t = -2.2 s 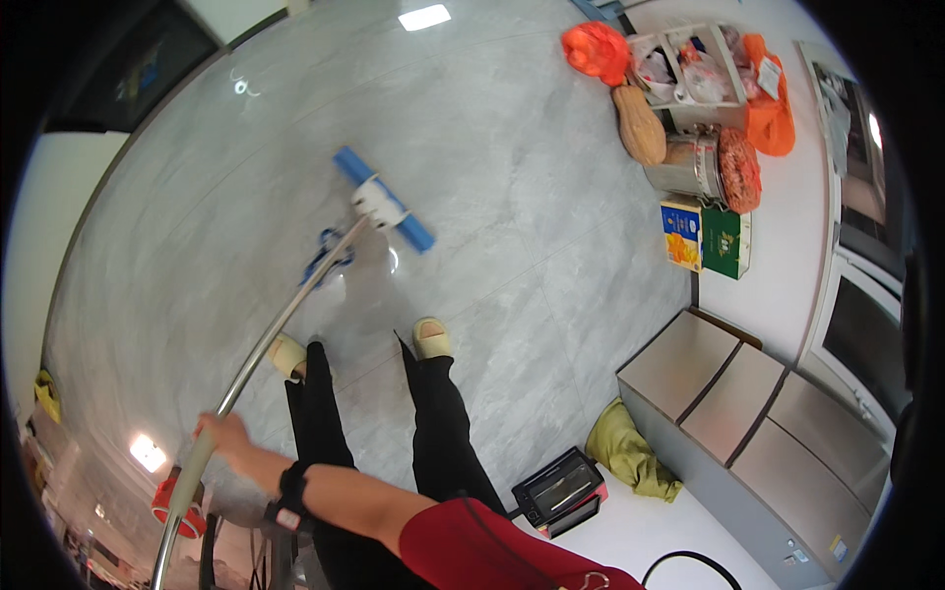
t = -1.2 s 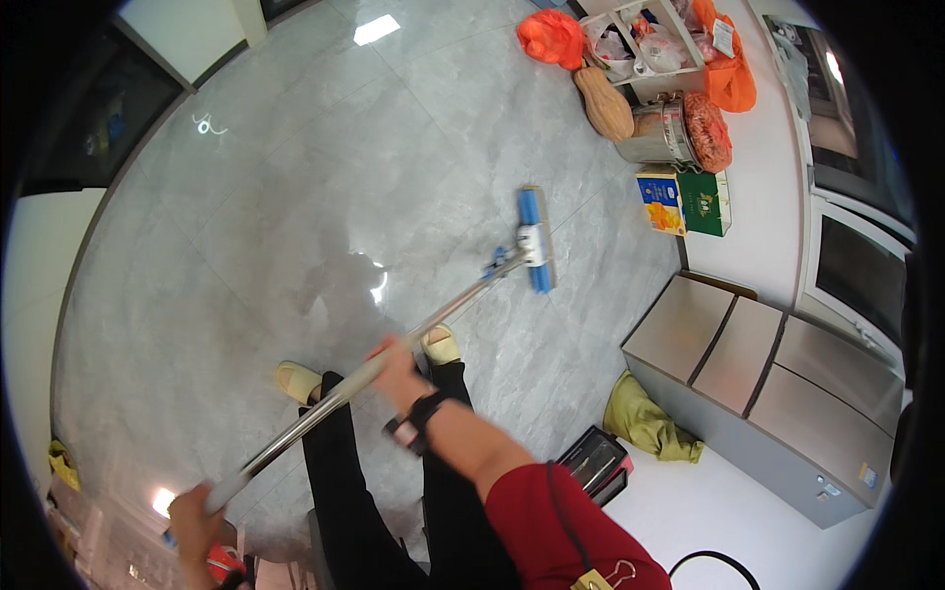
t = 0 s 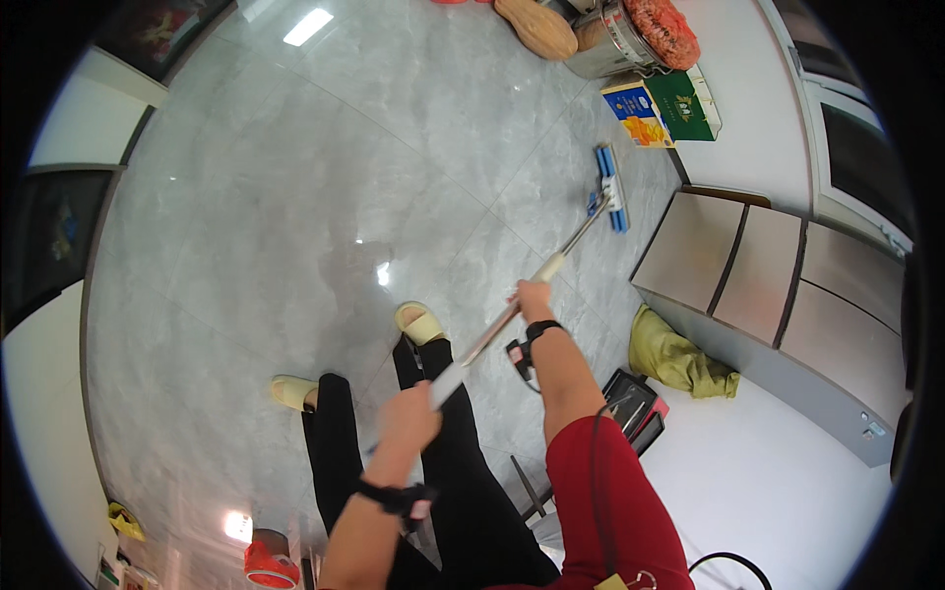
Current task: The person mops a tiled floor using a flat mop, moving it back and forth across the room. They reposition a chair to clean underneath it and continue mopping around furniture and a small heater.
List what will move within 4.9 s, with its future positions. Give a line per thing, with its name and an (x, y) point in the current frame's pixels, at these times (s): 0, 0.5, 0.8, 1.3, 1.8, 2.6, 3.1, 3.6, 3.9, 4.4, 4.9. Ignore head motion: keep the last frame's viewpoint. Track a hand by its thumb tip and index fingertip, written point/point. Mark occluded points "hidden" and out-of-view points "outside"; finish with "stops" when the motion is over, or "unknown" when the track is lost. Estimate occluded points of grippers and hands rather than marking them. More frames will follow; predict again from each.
blue sponge mop with metal handle: (551, 265) (258, 448) (291, 396) (610, 260) (428, 370) (475, 316) (526, 314) (251, 490) (294, 451) (589, 303) (369, 408)
left hand: (426, 411)/(420, 400) outside outside (539, 405)/(526, 398) (232, 532)/(225, 515) (370, 518)/(359, 507) (386, 460)/(378, 448) outside outside (502, 453)/(493, 448) (207, 581)/(195, 568)
right hand: (518, 280)/(519, 286) (225, 484)/(227, 490) (256, 434)/(257, 442) (588, 273)/(590, 279) (399, 368)/(393, 377) (462, 315)/(456, 320) (499, 303)/(497, 307) (226, 534)/(229, 540) (270, 488)/(274, 502) (558, 309)/(558, 313) (339, 411)/(335, 422)

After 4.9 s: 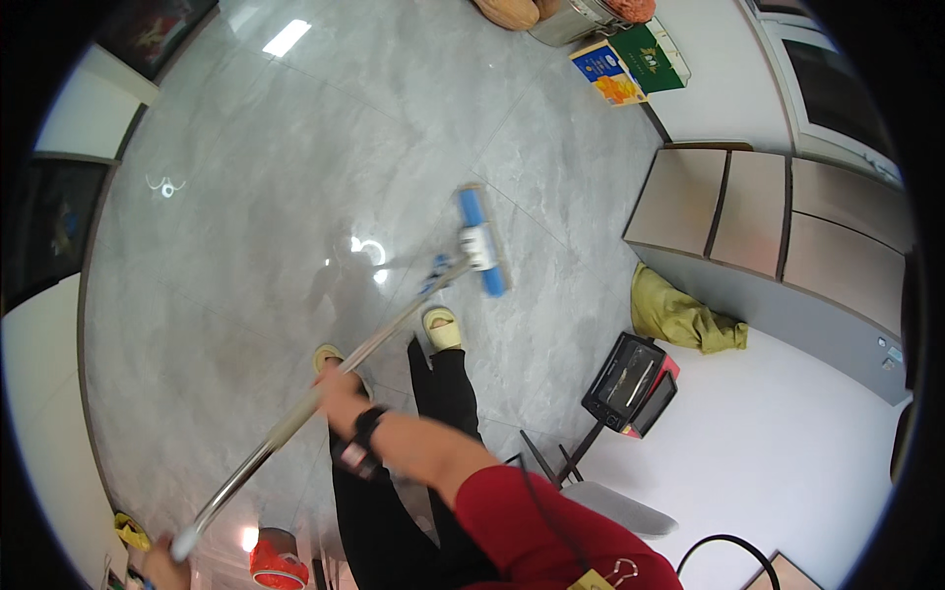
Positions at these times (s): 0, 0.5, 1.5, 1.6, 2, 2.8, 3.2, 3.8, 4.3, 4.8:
blue sponge mop with metal handle: (356, 357) (297, 382) (611, 311) (602, 312) (346, 353) (571, 337) (504, 368) (324, 363) (585, 345) (414, 346)
left hand: (185, 557)/(172, 542) outside (510, 384)/(507, 379) (484, 396)/(481, 389) outside/(150, 578) (414, 440)/(415, 435) (278, 455)/(283, 443) unknown
right hand: (327, 367)/(323, 378) (272, 409)/(272, 414) (579, 308)/(578, 311) (568, 309)/(566, 311) (319, 355)/(314, 364) (546, 334)/(541, 342) (475, 360)/(469, 366) (296, 372)/(291, 380) (557, 345)/(554, 350) (392, 343)/(386, 347)

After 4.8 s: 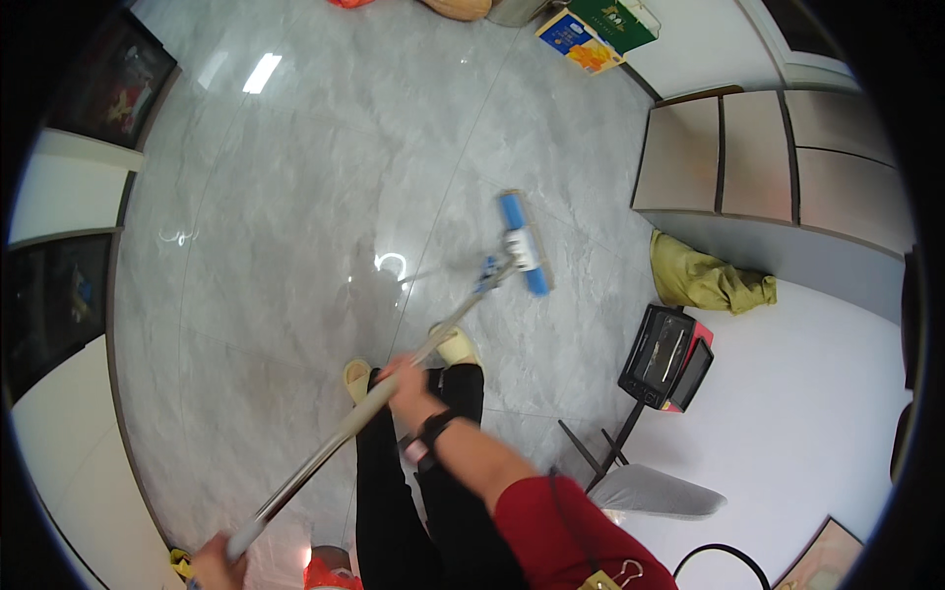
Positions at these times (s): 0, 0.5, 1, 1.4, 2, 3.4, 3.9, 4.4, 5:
blue sponge mop with metal handle: (418, 355) (289, 409) (594, 318) (547, 304) (241, 440) (435, 415) (331, 409) (566, 362) (273, 437)
left hand: (241, 558)/(228, 547) outside (459, 447)/(453, 445) (373, 483)/(363, 480) outside (213, 495)/(214, 478) (146, 569)/(137, 559) (434, 481)/(424, 476) outside
right hand: (402, 354)/(396, 359) (256, 432)/(256, 441) (571, 314)/(568, 324) (517, 301)/(515, 309) (211, 483)/(214, 491) (406, 408)/(404, 415) (308, 418)/(304, 423) (546, 357)/(542, 364) (239, 428)/(240, 436)

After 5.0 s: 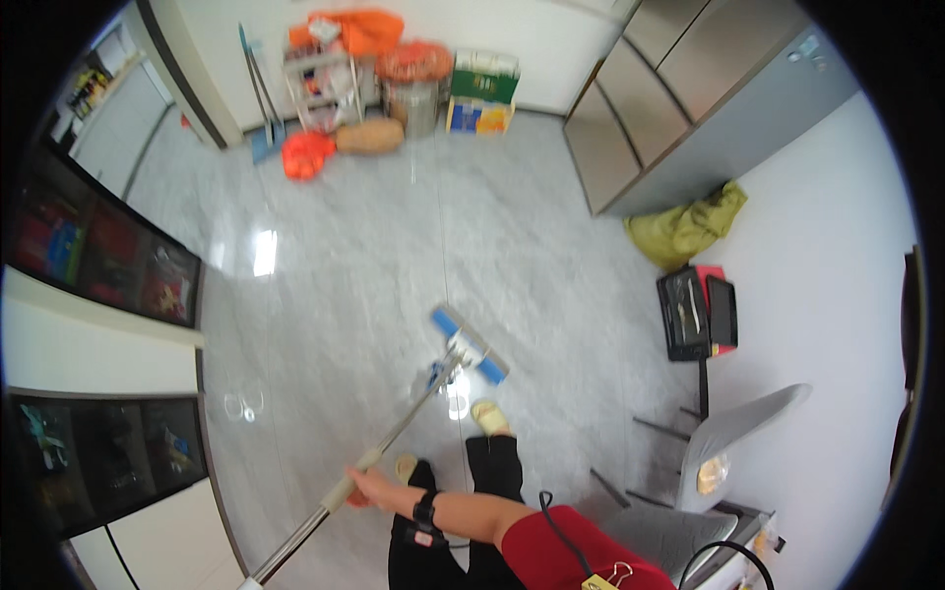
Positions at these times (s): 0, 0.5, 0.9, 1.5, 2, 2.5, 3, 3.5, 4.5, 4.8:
blue sponge mop with metal handle: (371, 459) (414, 459) (433, 460) (426, 421) (457, 388) (490, 371) (494, 383) (479, 379) (511, 377) (520, 379)
left hand: outside (211, 534)/(219, 540) (308, 455)/(297, 440) (335, 399)/(331, 383) (358, 345)/(356, 337) (392, 294)/(387, 290) (405, 286)/(401, 296) (387, 299)/(379, 296) (363, 268)/(361, 268) (358, 260)/(358, 255)

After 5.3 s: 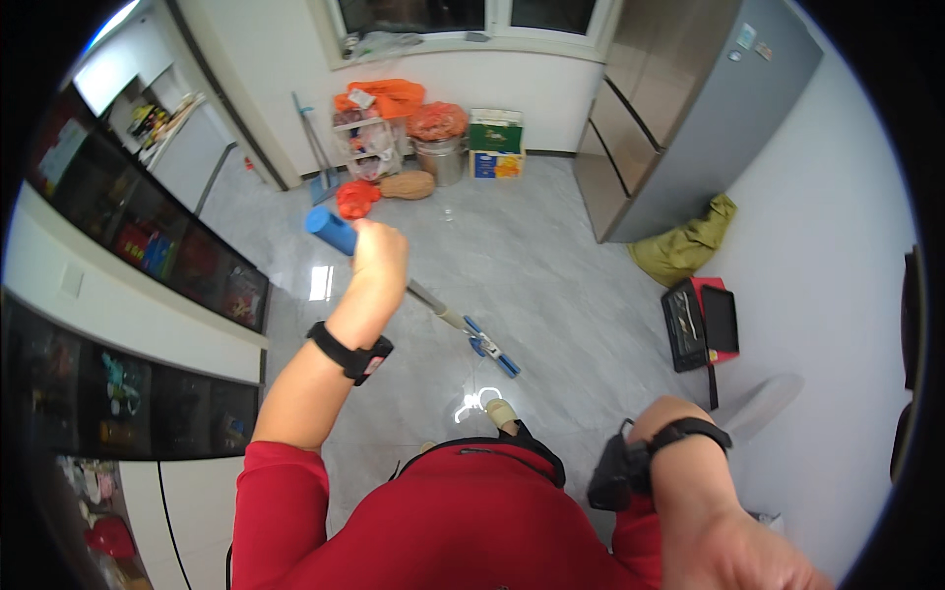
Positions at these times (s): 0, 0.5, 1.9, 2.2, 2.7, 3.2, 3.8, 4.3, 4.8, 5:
blue sponge mop with metal handle: (442, 310) (438, 314) (453, 316) (455, 314) (454, 311) (416, 371) (477, 390) (601, 363) (517, 420) (433, 437)
left hand: (383, 256)/(381, 255) (380, 264)/(380, 265) (345, 250)/(341, 255) (345, 254)/(347, 261) (340, 256)/(341, 264) (278, 400)/(272, 401) (450, 436)/(441, 436) (512, 435)/(502, 434) (357, 461)/(353, 458) (270, 488)/(260, 481)

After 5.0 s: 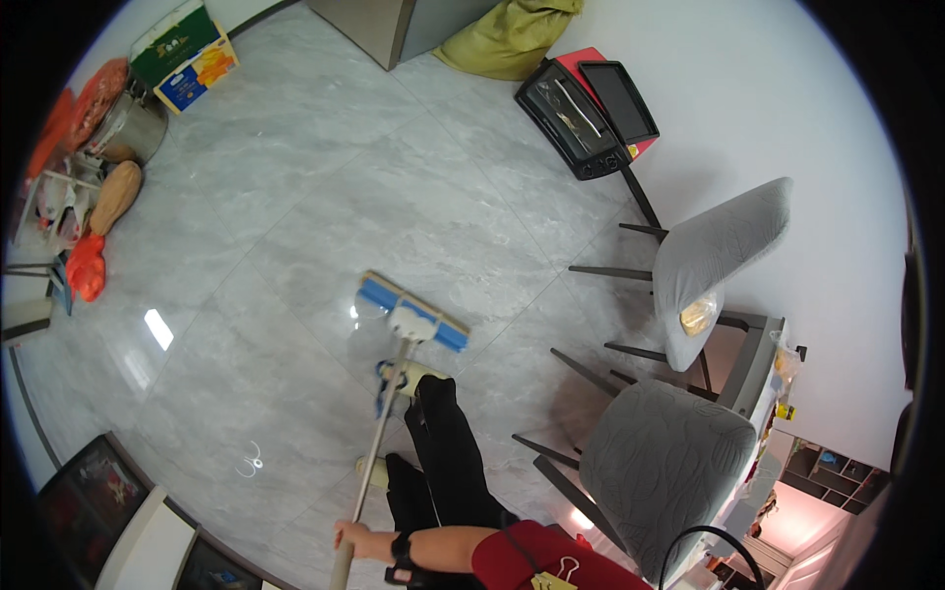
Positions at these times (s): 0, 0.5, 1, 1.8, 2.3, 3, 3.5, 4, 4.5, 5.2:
blue sponge mop with metal handle: (362, 497) (470, 324) (375, 421) (419, 398) (418, 372) (771, 268) (801, 185) (780, 138) (730, 107) (772, 116)
gray covered dining chair: (661, 465) (661, 465) (661, 465) (661, 465) (661, 465) (673, 461) (667, 485) (632, 502) (579, 559) (524, 557)
left hand: outside (399, 564)/(379, 558) outside (387, 588)/(375, 588) (296, 536)/(279, 530) unknown
right hand: (335, 520)/(339, 527) (452, 335)/(452, 346) (359, 429)/(359, 443) (402, 402)/(408, 409) (546, 505)/(553, 492) (653, 529)/(668, 523) (636, 578)/(652, 572) outside outside outside

